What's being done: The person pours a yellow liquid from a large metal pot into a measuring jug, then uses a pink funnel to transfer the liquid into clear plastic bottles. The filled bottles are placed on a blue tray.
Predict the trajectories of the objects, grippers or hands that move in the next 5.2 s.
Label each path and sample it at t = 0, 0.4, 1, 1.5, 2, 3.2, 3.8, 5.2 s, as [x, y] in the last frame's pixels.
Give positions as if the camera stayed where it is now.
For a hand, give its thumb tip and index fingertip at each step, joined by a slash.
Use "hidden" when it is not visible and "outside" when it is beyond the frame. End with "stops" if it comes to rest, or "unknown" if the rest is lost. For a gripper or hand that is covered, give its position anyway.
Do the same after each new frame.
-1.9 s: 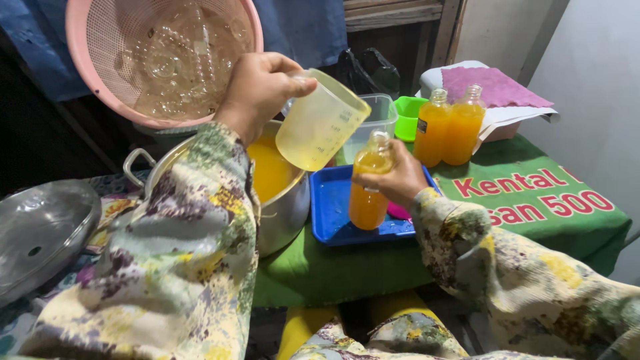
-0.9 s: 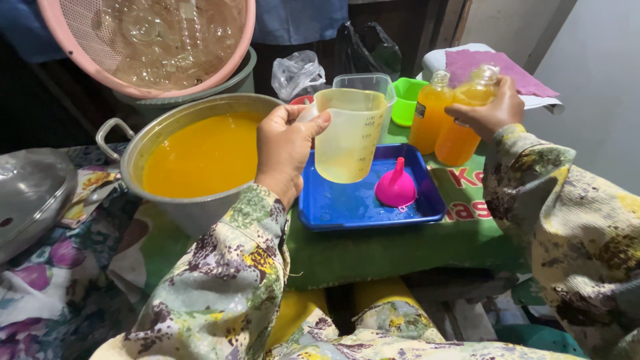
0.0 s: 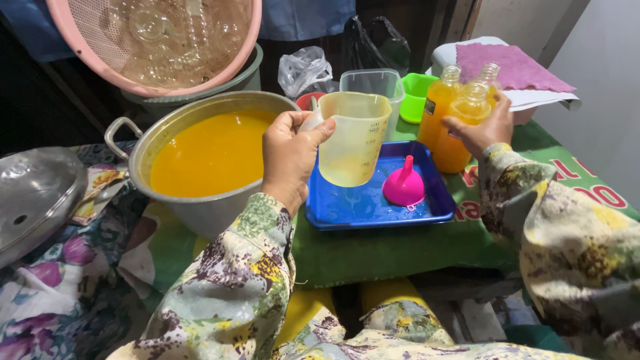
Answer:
translucent plastic measuring jug: [352, 138] [350, 125] [364, 164] [430, 185] [430, 185] [430, 185] [430, 185] [389, 80]
clear plastic bottle with small label: hidden hidden hidden hidden hidden hidden [253, 54] [349, 175]
left hand: [332, 121]/[320, 117] [329, 114]/[319, 110] [341, 146]/[337, 151] [174, 131]/[147, 122] [271, 112]/[229, 91] [282, 84]/[252, 75] [275, 54]/[265, 38] [373, 197]/[332, 170]
right hand: [450, 120]/[497, 92] [399, 122]/[396, 121] [372, 175]/[365, 174] [309, 98]/[321, 86] [281, 47]/[278, 7] unknown

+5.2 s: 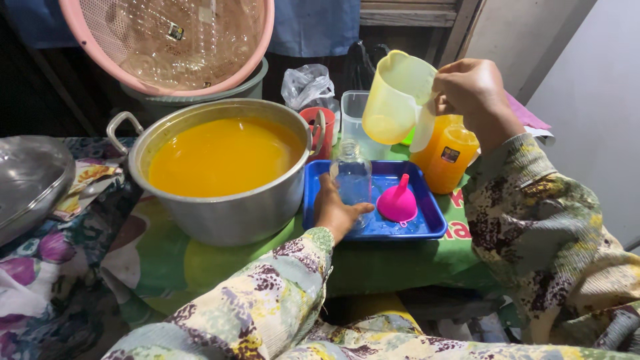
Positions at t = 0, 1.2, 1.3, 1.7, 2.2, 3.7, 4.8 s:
translucent plastic measuring jug: [399, 98] [281, 72] [277, 75] [240, 82] [258, 100] [250, 120] [247, 146]
left hand: [372, 207]/[334, 178] [299, 90]/[288, 104] [281, 94]/[277, 105] [231, 92]/[237, 103] [245, 109]/[250, 120] [230, 121]/[235, 135] [248, 150]/[241, 153]
right hand: [436, 84]/[434, 79] [318, 74]/[318, 72] [317, 78]/[319, 76] [365, 161]/[388, 139] [341, 174]/[372, 145] [343, 191]/[365, 163] [350, 225]/[364, 226]

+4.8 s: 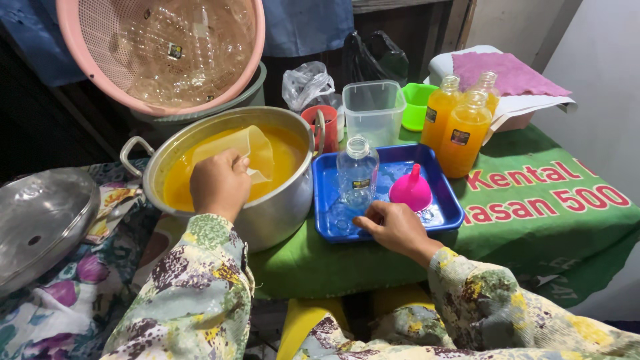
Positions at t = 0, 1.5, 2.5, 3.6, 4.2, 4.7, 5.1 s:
translucent plastic measuring jug: [243, 155] [250, 163] [260, 142] [284, 126] [291, 128] stops
left hand: [247, 159]/[241, 162] [257, 168]/[252, 170] [228, 104]/[225, 105] [260, 81]/[260, 84] [273, 79]/[270, 86] [282, 79]/[279, 87] [285, 80]/[279, 88]
right hand: [358, 220]/[374, 220] [360, 200]/[389, 175] [341, 189]/[365, 161] [359, 212]/[375, 191] [360, 211]/[373, 194] stops

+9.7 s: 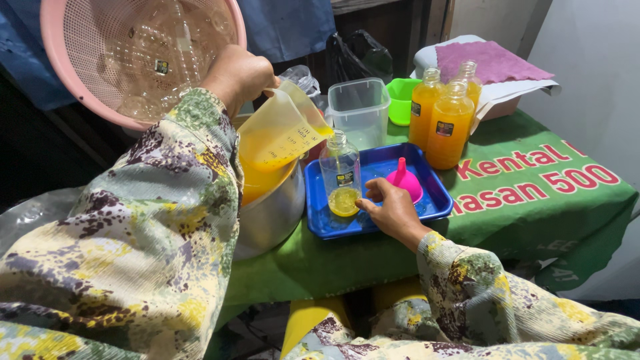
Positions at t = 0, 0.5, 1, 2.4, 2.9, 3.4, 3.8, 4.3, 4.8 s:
right hand: [358, 202]/[369, 187] [358, 202]/[369, 187] [358, 203]/[368, 187] [358, 203]/[368, 188] [358, 203]/[369, 188] [343, 205]/[364, 166] [335, 199]/[354, 162] stops

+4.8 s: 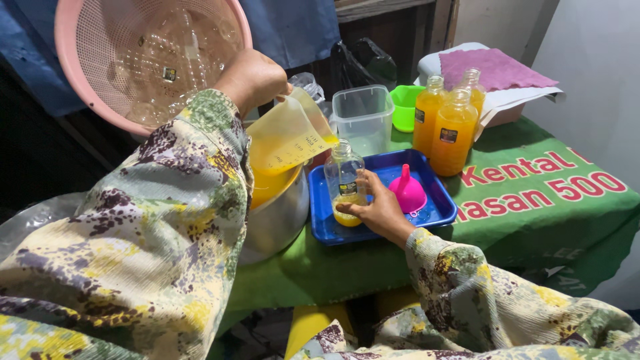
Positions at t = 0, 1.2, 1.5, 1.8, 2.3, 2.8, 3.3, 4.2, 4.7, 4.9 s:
left hand: [287, 87]/[284, 88] [291, 86]/[288, 87] [291, 86]/[288, 86] [291, 87]/[288, 86] [293, 86]/[289, 87] [295, 87]/[288, 86] [294, 85]/[291, 85] [300, 85]/[291, 83] stops

